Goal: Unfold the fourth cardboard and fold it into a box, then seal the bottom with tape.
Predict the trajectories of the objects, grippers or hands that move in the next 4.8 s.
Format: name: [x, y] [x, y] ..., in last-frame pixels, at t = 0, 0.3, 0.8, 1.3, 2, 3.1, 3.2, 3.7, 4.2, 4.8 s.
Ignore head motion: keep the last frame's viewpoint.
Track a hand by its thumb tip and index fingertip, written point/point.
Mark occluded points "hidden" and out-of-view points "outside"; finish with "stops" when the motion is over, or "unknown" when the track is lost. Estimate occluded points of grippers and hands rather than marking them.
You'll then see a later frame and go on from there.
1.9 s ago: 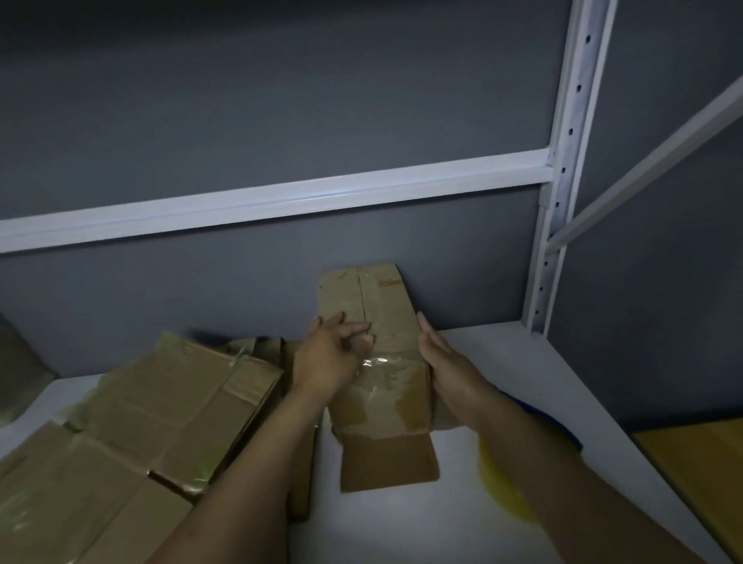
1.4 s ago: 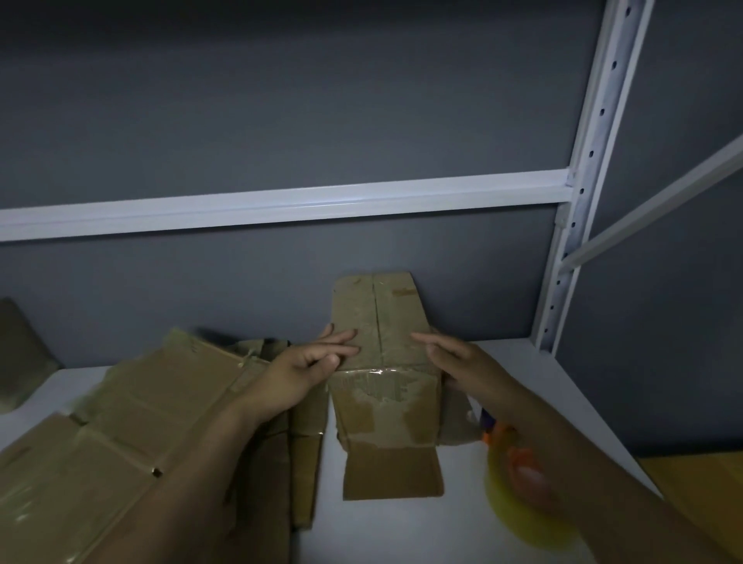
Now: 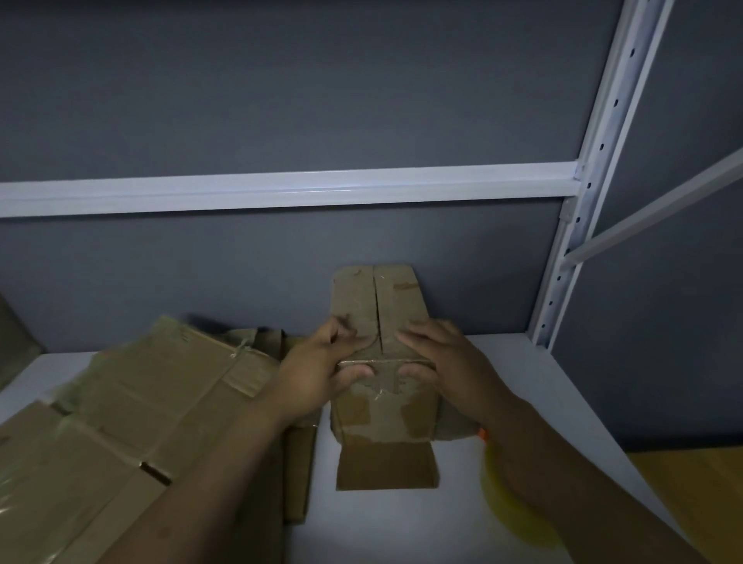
large brown cardboard box: [383, 366] [381, 364] [375, 368] [380, 362] [390, 373] [399, 324] [395, 317] [382, 312] [381, 386] [391, 419]
left hand: [373, 369]/[372, 335] [344, 363]/[362, 333] [337, 339]/[352, 325] [380, 285]/[370, 262] [382, 309]/[384, 287] [344, 249]/[308, 207] [332, 252]/[300, 207] [308, 319]/[297, 311] [319, 430]/[251, 361] [357, 379]/[306, 341]
right hand: [396, 368]/[397, 328] [411, 349]/[401, 326] [414, 343]/[417, 344] [391, 364]/[395, 326] [398, 328]/[401, 322] [436, 348]/[526, 325] [460, 325]/[516, 324] [453, 374]/[481, 319] [456, 391]/[465, 369] [495, 375]/[484, 337]

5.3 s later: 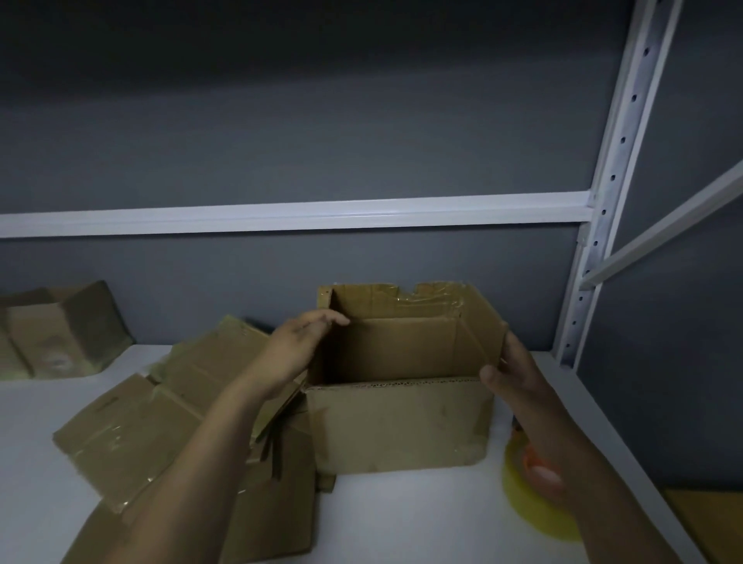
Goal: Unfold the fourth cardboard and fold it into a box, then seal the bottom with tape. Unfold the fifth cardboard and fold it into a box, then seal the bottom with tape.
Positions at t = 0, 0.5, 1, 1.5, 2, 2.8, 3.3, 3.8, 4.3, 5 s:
large brown cardboard box: [404, 381] [406, 377] [391, 337] [40, 396] outside outside outside outside outside outside
small cardboard box with white label: [174, 413] [174, 413] [174, 413] [174, 413] [174, 413] [174, 413] [174, 413] [174, 413] [174, 413] [147, 413]
left hand: [328, 310]/[352, 312] [351, 392]/[297, 320] [314, 358]/[283, 316] outside outside outside outside outside outside [49, 436]/[69, 422]
right hand: [483, 372]/[484, 321] [467, 367]/[473, 341] [469, 318]/[476, 293] [97, 377]/[133, 337] outside outside outside outside outside [79, 468]/[126, 446]

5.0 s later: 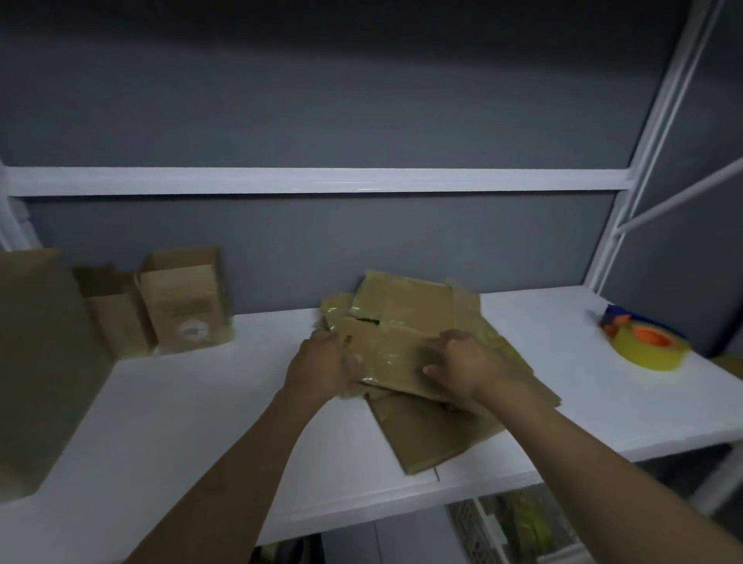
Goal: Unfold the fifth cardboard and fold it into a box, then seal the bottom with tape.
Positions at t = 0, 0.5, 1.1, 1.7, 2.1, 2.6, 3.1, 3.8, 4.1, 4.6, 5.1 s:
small cardboard box with white label: [409, 335] [412, 328] [425, 319] [541, 245] [610, 248] [607, 259] [605, 266] [598, 270] [605, 269] [599, 273] [599, 293]
left hand: [358, 356]/[342, 352] [365, 325]/[363, 317] [394, 302]/[387, 298] [520, 215]/[515, 220] [560, 223]/[565, 222] [517, 240]/[498, 212] [533, 253]/[531, 220] [567, 254]/[552, 260] [564, 264]/[560, 262] [548, 271]/[538, 269] [537, 275]/[532, 285]
right hand: [422, 366]/[431, 352] [415, 350]/[422, 328] [437, 345]/[442, 323] [538, 210]/[522, 221] [602, 231]/[595, 231] [635, 233]/[643, 239] [620, 242]/[611, 237] [596, 257]/[613, 260] [597, 266]/[606, 258] [611, 250]/[619, 220] [614, 287]/[592, 280]

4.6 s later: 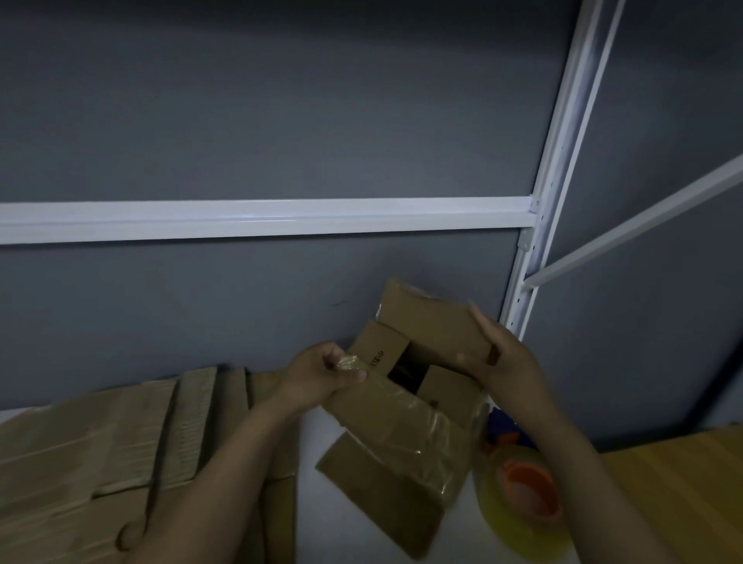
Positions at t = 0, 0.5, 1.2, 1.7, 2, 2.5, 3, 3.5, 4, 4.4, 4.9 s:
small cardboard box with white label: [409, 407] [382, 462] [378, 472] [394, 475] [401, 483] [398, 476] [392, 475] [402, 457] [413, 443] stops
blue and orange tape dispenser: [525, 486] [525, 486] [499, 464] [494, 466] [500, 460] [499, 469] [506, 438] [517, 386] [462, 349] [453, 356] [459, 356]
left hand: [365, 373]/[345, 372] [336, 386]/[321, 407] [421, 503]/[417, 396] [441, 508]/[428, 404] [438, 529]/[428, 419] [492, 445]/[455, 372] [453, 445]/[442, 378] [427, 464]/[425, 379] [413, 357]/[400, 360] [404, 316]/[411, 324] [337, 337]/[345, 345]
right hand: [454, 349]/[472, 295] [426, 442]/[407, 412] [479, 407]/[472, 387] [529, 454]/[528, 447] [540, 450]/[539, 448] [537, 456]/[540, 451] [545, 430]/[549, 431] [548, 379]/[557, 371] [487, 341]/[499, 323] [456, 369]/[459, 311] [452, 359]/[432, 307]

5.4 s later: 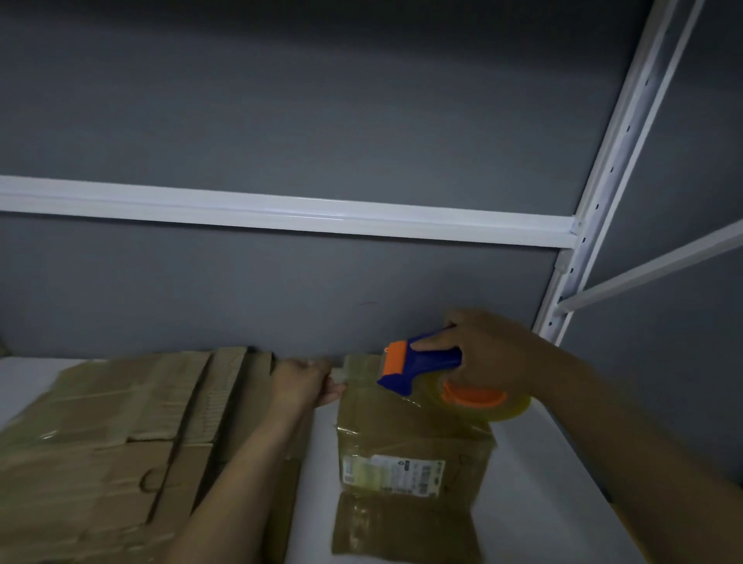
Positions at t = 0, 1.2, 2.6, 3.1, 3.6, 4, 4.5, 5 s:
small cardboard box with white label: [409, 448] [412, 455] [413, 434] [402, 428] [414, 436] [402, 435] [396, 443] [391, 438]
blue and orange tape dispenser: [459, 374] [466, 379] [526, 435] [526, 464] [537, 495] [486, 475] [518, 501] [518, 520]
left hand: [326, 367]/[330, 377] [395, 461]/[370, 360] [428, 456]/[425, 368] [439, 469]/[453, 377] [451, 479]/[454, 379] [451, 478]/[447, 379] [465, 467]/[436, 371] [436, 477]/[434, 379]
right hand: [436, 371]/[405, 332] [440, 374]/[424, 344] [520, 433]/[510, 393] [534, 477]/[536, 430] [548, 509]/[544, 453] [498, 489]/[504, 455] [551, 470]/[551, 467] [466, 408]/[433, 407]

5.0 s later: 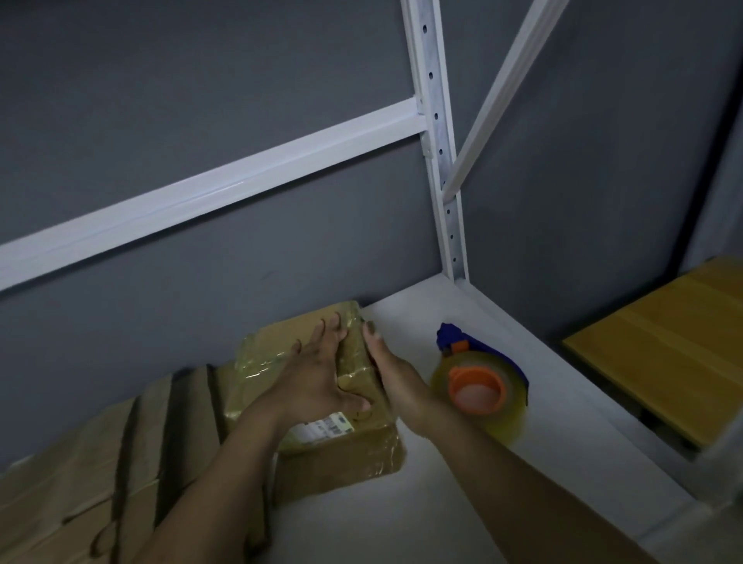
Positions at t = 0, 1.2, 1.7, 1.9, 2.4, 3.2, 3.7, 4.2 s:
small cardboard box with white label: [313, 390] [325, 368] [324, 344] [317, 346] [317, 346] [317, 346] [317, 346] [304, 336]
blue and orange tape dispenser: [478, 386] [478, 386] [473, 377] [445, 338] [384, 322] [424, 311] [429, 319] [404, 324]
left hand: [372, 400]/[343, 316] [303, 401]/[297, 371] [354, 357]/[334, 330] [388, 346]/[376, 345] [263, 299]/[306, 304] [260, 355]/[265, 376] [272, 356]/[268, 369] [349, 389]/[327, 335]
right hand: [370, 329]/[351, 341] [362, 335]/[352, 301] [484, 365]/[490, 364] [449, 331]/[467, 331] [369, 329]/[352, 259] [403, 322]/[370, 277] [403, 333]/[374, 287] [381, 337]/[351, 293]

